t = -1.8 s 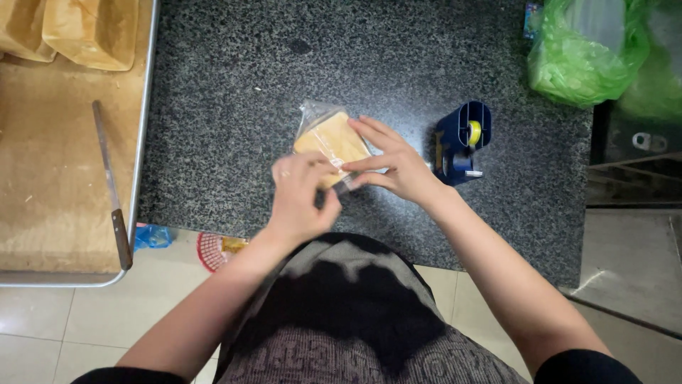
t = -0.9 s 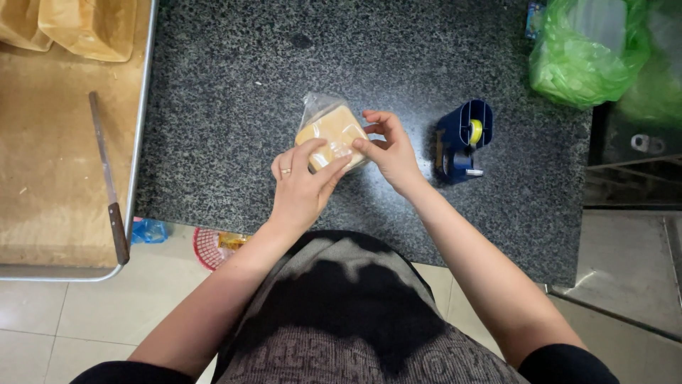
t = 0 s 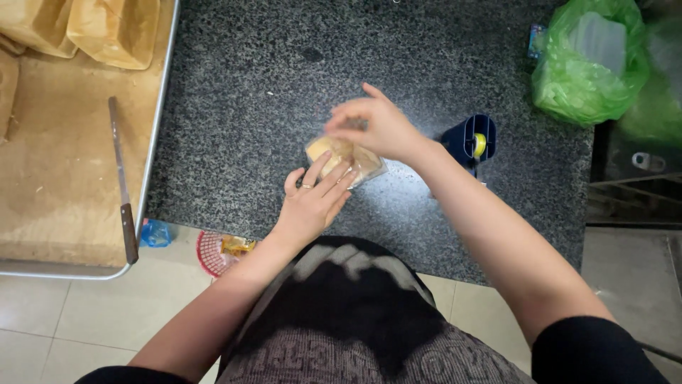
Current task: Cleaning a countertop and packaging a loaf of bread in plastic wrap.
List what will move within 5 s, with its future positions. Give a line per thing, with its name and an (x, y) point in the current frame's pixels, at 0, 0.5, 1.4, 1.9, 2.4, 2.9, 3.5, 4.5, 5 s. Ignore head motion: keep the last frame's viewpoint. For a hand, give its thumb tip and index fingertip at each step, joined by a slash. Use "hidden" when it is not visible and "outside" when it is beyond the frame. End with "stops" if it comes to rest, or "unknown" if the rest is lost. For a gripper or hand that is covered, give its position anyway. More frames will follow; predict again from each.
bread loaf in clear plastic wrap: (343, 160) (339, 154) (358, 149) (360, 147) (359, 149) (358, 152) (349, 155) stops
left hand: (350, 190)/(358, 168) (349, 190)/(350, 165) (359, 182)/(360, 159) (362, 181)/(362, 158) (361, 182)/(361, 158) (358, 187)/(358, 164) (355, 189)/(356, 167) stops
right hand: (335, 139)/(331, 128) (354, 165)/(340, 154) (497, 173)/(509, 172) (495, 161)/(496, 173) (493, 192)/(489, 194) (434, 189)/(429, 188) (372, 160)/(396, 146) (402, 151)/(401, 163) (409, 158)/(401, 145)

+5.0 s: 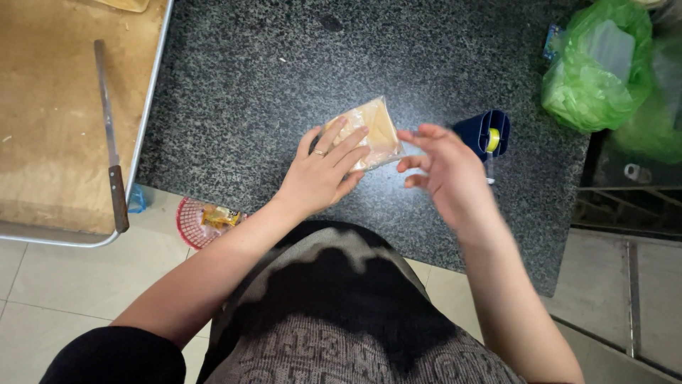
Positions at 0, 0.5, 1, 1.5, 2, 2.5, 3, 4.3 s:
bread loaf in clear plastic wrap: (362, 135) (360, 134) (362, 135) (361, 134) (360, 135) (364, 138) (370, 141) (380, 154)
left hand: (364, 169)/(368, 144) (363, 168)/(364, 143) (363, 170)/(357, 151) (361, 170)/(357, 150) (361, 171)/(356, 148) (363, 185)/(325, 122) (389, 155)/(345, 107) (370, 117)/(342, 110)
right hand: (430, 143)/(422, 129) (382, 173)/(378, 168) (362, 166)/(369, 155) (356, 165)/(368, 146) (355, 163)/(366, 138) (400, 161)/(413, 139) (436, 111)/(389, 123) (421, 134)/(413, 118)

